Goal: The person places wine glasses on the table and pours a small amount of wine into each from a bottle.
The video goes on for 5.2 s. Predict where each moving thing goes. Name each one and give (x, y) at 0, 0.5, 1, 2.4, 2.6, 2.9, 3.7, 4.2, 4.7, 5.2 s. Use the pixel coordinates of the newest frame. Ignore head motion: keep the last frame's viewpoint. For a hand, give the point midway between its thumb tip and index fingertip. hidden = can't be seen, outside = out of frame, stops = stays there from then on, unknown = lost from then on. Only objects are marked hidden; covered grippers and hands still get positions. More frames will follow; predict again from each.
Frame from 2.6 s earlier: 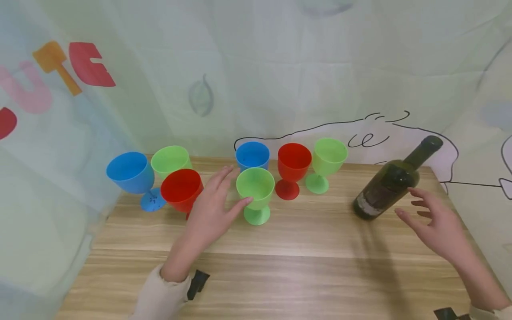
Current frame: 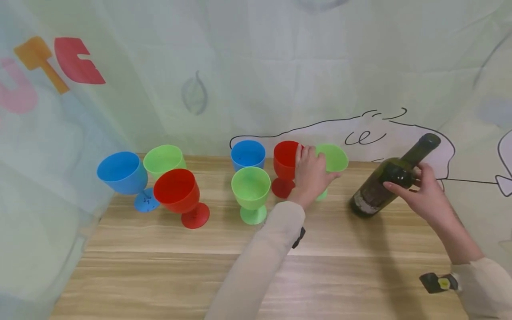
green plastic goblet: (330, 168) (339, 183) (333, 209) (308, 213) (306, 213) (304, 212) (299, 209) stops
dark green wine bottle: (389, 181) (389, 181) (390, 181) (387, 186) (385, 187) (386, 192) (375, 202) (374, 209) (386, 208) (395, 205)
left hand: (320, 170) (330, 188) (325, 207) (302, 201) (301, 202) (296, 203) (291, 199) (290, 197) (291, 199) (291, 201)
right hand: (389, 171) (386, 171) (385, 170) (380, 178) (376, 180) (374, 185) (362, 200) (353, 208) (359, 203) (363, 201)

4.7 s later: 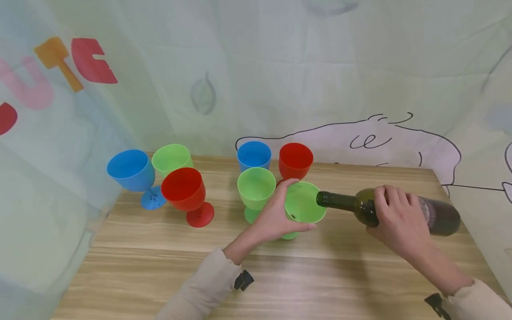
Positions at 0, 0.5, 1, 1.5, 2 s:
dark green wine bottle: (391, 211) (401, 208) (407, 205) (408, 204) (410, 202)

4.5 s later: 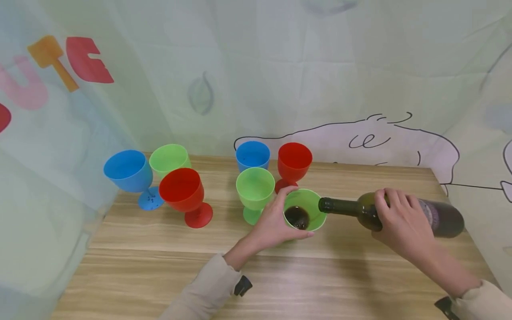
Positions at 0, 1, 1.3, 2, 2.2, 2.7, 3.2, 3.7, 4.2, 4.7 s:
green plastic goblet: (303, 215) (309, 214) (305, 209) (305, 205) (307, 204) (324, 192) (330, 187) (333, 183) (336, 179) (338, 174)
dark green wine bottle: (394, 214) (384, 216) (370, 210) (395, 207) (396, 207) (397, 208) (399, 208) stops
left hand: (295, 208) (300, 205) (296, 201) (298, 195) (300, 193) (317, 180) (323, 175) (325, 171) (326, 168) (326, 164)
right hand: (365, 211) (361, 214) (361, 211) (384, 198) (387, 198) (389, 199) (393, 199) stops

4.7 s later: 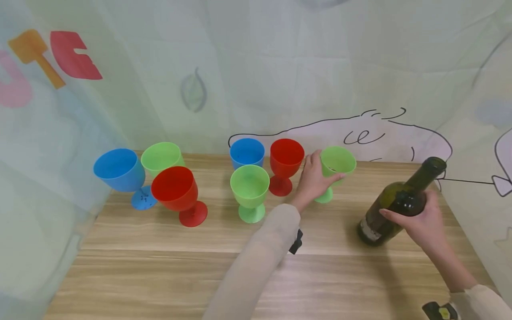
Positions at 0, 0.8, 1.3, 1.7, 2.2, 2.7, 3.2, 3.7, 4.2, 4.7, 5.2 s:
red plastic goblet: (285, 164) (285, 164) (285, 164) (285, 164) (294, 158) (296, 160) (299, 165) (303, 170) (306, 185) (303, 202) (298, 206)
dark green wine bottle: (396, 206) (398, 207) (397, 207) (397, 207) (397, 207) (397, 206) (395, 205) (396, 206) (395, 208) (386, 208) (369, 211)
left hand: (322, 162) (318, 165) (311, 163) (296, 150) (289, 148) (288, 151) (290, 155) (296, 159) (298, 174) (295, 190) (292, 194)
right hand: (388, 198) (390, 198) (390, 198) (390, 198) (389, 198) (389, 198) (387, 197) (388, 197) (387, 198) (374, 202) (355, 209)

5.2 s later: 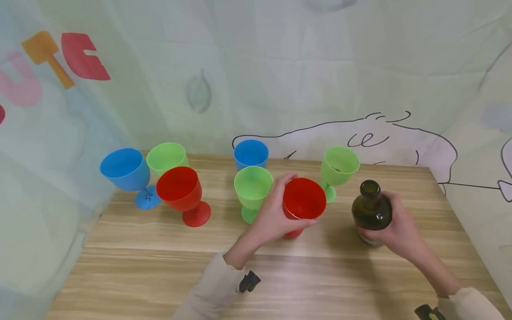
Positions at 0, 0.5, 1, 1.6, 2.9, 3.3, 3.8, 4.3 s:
dark green wine bottle: (372, 213) (370, 213) (368, 213) (365, 211) (398, 210) (404, 210) (408, 207) (409, 205)
right hand: (358, 212) (356, 212) (355, 212) (353, 213) (369, 206) stops

